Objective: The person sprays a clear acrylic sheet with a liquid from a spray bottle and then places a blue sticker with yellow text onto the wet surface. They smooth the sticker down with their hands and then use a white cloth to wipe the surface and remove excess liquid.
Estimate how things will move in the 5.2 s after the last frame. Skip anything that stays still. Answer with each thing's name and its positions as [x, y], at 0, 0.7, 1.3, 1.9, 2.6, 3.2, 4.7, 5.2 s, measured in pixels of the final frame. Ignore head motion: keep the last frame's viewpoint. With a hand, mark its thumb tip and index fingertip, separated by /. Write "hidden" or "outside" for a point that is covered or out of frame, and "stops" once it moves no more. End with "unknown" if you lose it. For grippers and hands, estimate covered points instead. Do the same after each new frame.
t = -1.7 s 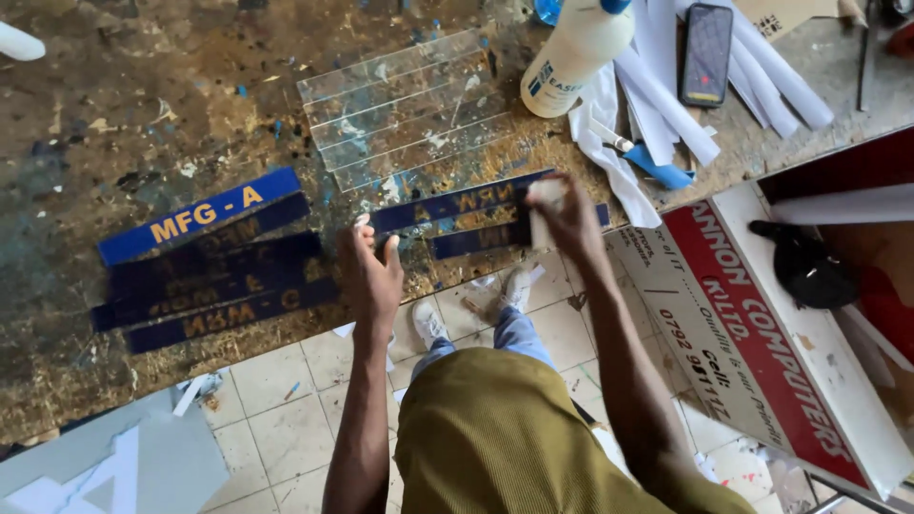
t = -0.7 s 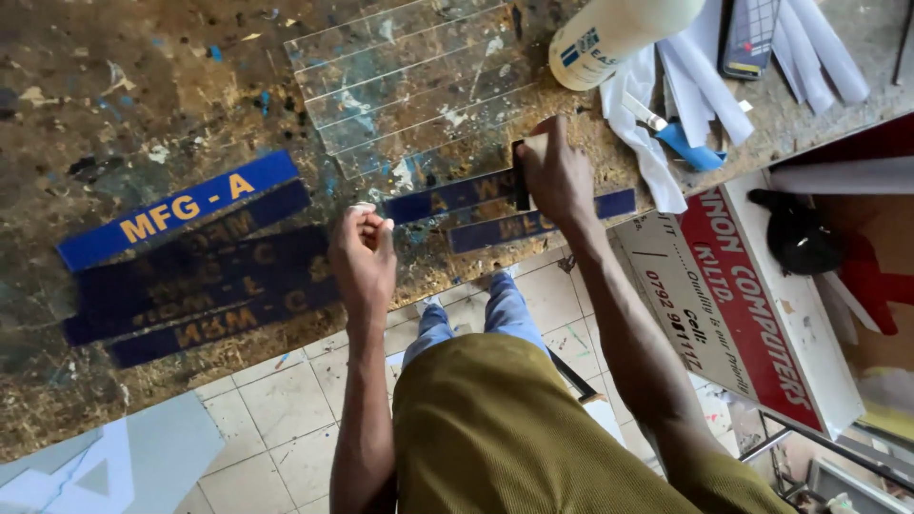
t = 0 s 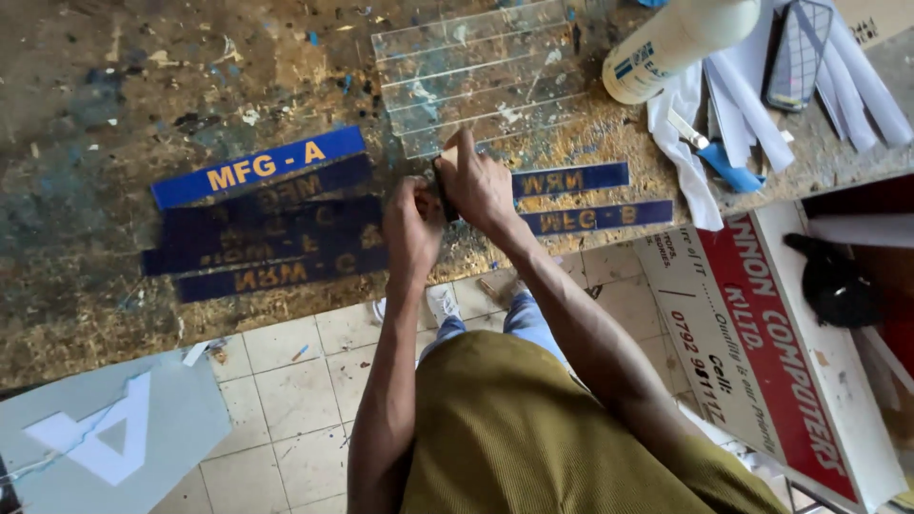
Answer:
white squeegee with black edge: [453, 186] [528, 190] [451, 197] [472, 247] [665, 183] [492, 174] [702, 172] [565, 239]
blue sign strip lettered WRN - A: [531, 184] [527, 184] [545, 197] [574, 193] [595, 179] [580, 179] [577, 186] [565, 189]
left hand: [437, 202]/[427, 188] [437, 202]/[426, 188] [429, 204]/[432, 212] [437, 202]/[451, 220] [516, 123]/[518, 94] [464, 117]/[463, 84] [537, 113]/[520, 79] [500, 182]/[498, 151]
right hand: [434, 165]/[448, 151] [511, 161]/[527, 153] [442, 166]/[451, 157] [466, 230]/[462, 208] [659, 160]/[680, 149] [488, 157]/[496, 153] [706, 151]/[726, 139] [552, 231]/[571, 205]

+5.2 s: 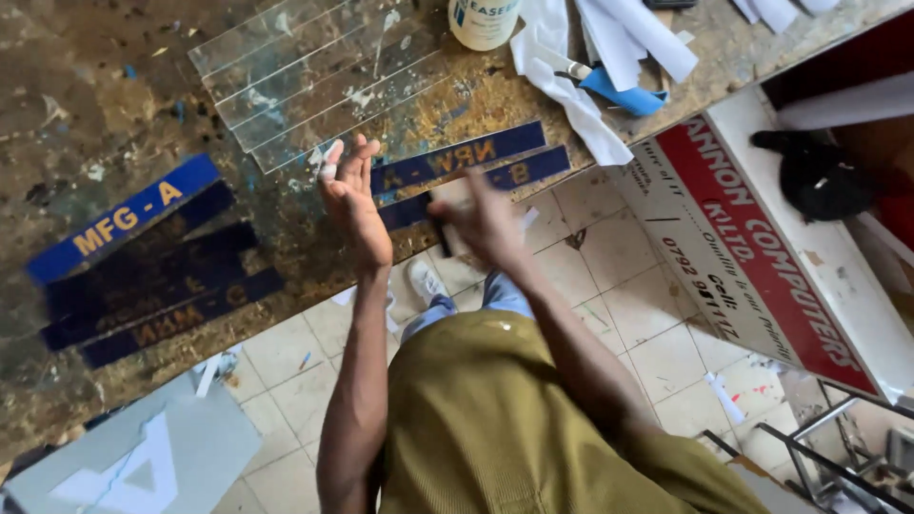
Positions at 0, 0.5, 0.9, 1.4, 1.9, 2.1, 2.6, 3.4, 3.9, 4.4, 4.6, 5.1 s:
white squeegee with black edge: [451, 217] [493, 201] [598, 184] [607, 170] [534, 211] [498, 222] [478, 156] [516, 145] [352, 172] [472, 201] [388, 225] [397, 216]
blue sign strip lettered WRN - A: [448, 160] [448, 160] [448, 160] [448, 160] [448, 160] [448, 160] [433, 167] [416, 176] [428, 172] stops
blue sign strip lettered WFG - B: [471, 188] [467, 189] [472, 191] [434, 200] [434, 200] [434, 200] [434, 200] [434, 200] [434, 200] [426, 206] [432, 197] [425, 210]
left hand: [332, 185]/[339, 147] [377, 157]/[363, 133] [390, 155]/[375, 132] [396, 158]/[384, 134] [341, 171]/[332, 151] [326, 180]/[318, 151] [387, 186]/[393, 168] [305, 216]/[301, 195] [286, 224]/[278, 193] [263, 237]/[283, 195] [262, 237]/[285, 198] [281, 268]/[315, 262]
right hand: [433, 213]/[452, 179] [475, 188]/[492, 164] [594, 161]/[613, 146] [615, 146]/[631, 129] [536, 192]/[549, 177] [487, 214]/[508, 182] [464, 156]/[490, 152] [486, 132]/[515, 138] [321, 187]/[341, 174] [445, 189]/[453, 196] [360, 225]/[376, 236] [371, 210]/[381, 201]

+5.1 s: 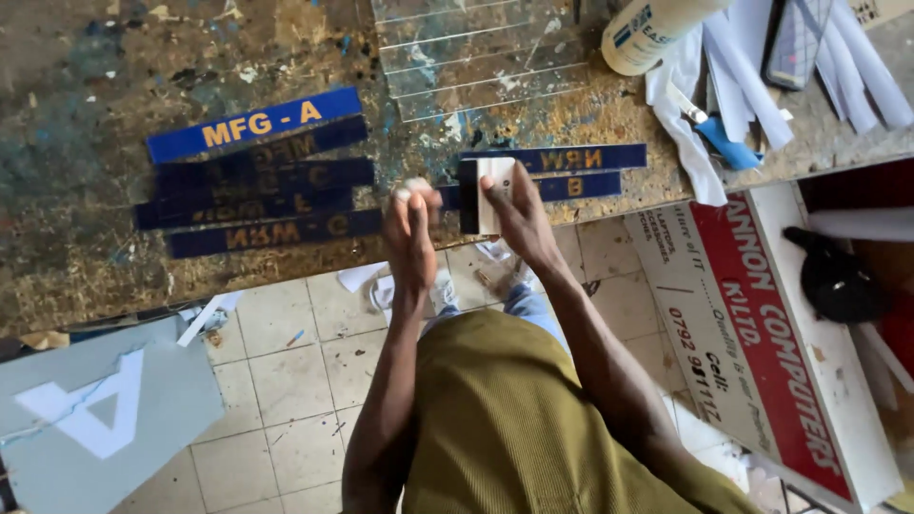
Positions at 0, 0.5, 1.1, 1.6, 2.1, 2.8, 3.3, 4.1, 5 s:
white squeegee with black edge: [486, 196] [481, 219] [563, 219] [656, 151] [743, 120] [694, 70] stops
white cloth: [678, 126] [678, 126] [678, 126] [678, 126] [679, 96] [698, 75] [685, 43] [632, 60] [751, 159]
blue-handled knife: [714, 134] [714, 134] [714, 134] [714, 134] [714, 134] [714, 134] [680, 148] [683, 142] [764, 154]
white backing paper strip: [751, 91] [751, 91] [751, 91] [751, 91] [751, 91] outside [809, 25] stops
left hand: [418, 196]/[440, 204] [460, 213]/[469, 240] [467, 169]/[501, 127] [626, 151]/[626, 99] [705, 78]/[714, 54] [716, 46]/[700, 46] [689, 32]/[674, 39] [638, 33]/[632, 26] [798, 160]/[779, 140]
right hand: [489, 174]/[493, 172] [481, 202]/[480, 194] [578, 196]/[568, 195] [683, 127]/[691, 147] [774, 91]/[767, 114] [765, 38]/outside [690, 146]/[710, 87] [687, 152]/[702, 125] [787, 142]/[767, 128]

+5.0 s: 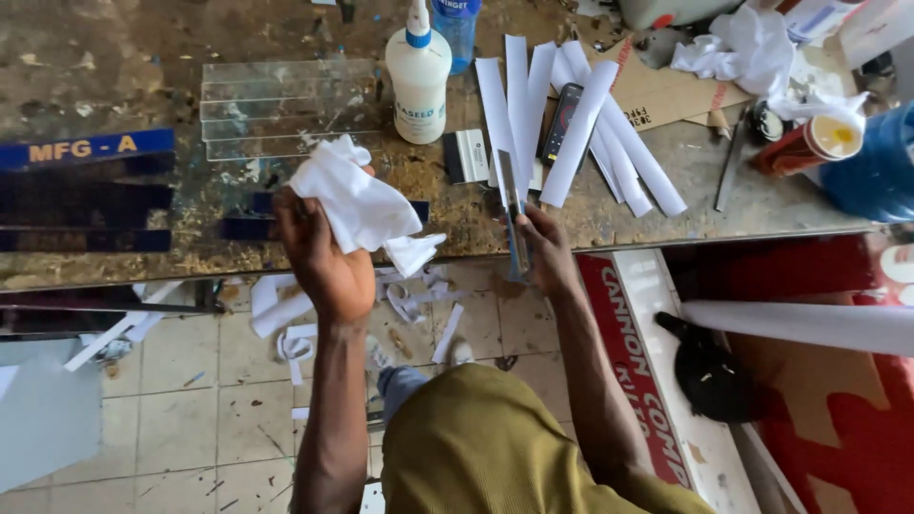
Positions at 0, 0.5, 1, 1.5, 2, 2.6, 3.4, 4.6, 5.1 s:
white cloth: [357, 203] [368, 185] [320, 186] [300, 245] [348, 249] [336, 235] [298, 223] [323, 235] [309, 237]
blue-handled knife: [513, 228] [456, 145] stops
left hand: [316, 194]/[305, 176] [322, 177]/[315, 164] [264, 212]/[274, 173] [300, 236]/[352, 223] [369, 237]/[398, 229] [300, 223]/[292, 192] [277, 225]/[245, 187] [343, 238]/[281, 194] [336, 247]/[284, 205]
right hand: [515, 217]/[508, 205] [427, 207]/[409, 159] [327, 239]/[322, 230] [324, 263]/[311, 251] [394, 273]/[390, 272] [421, 286]/[409, 291] [344, 262]/[337, 268] [448, 287]/[427, 294] [354, 268]/[351, 245]

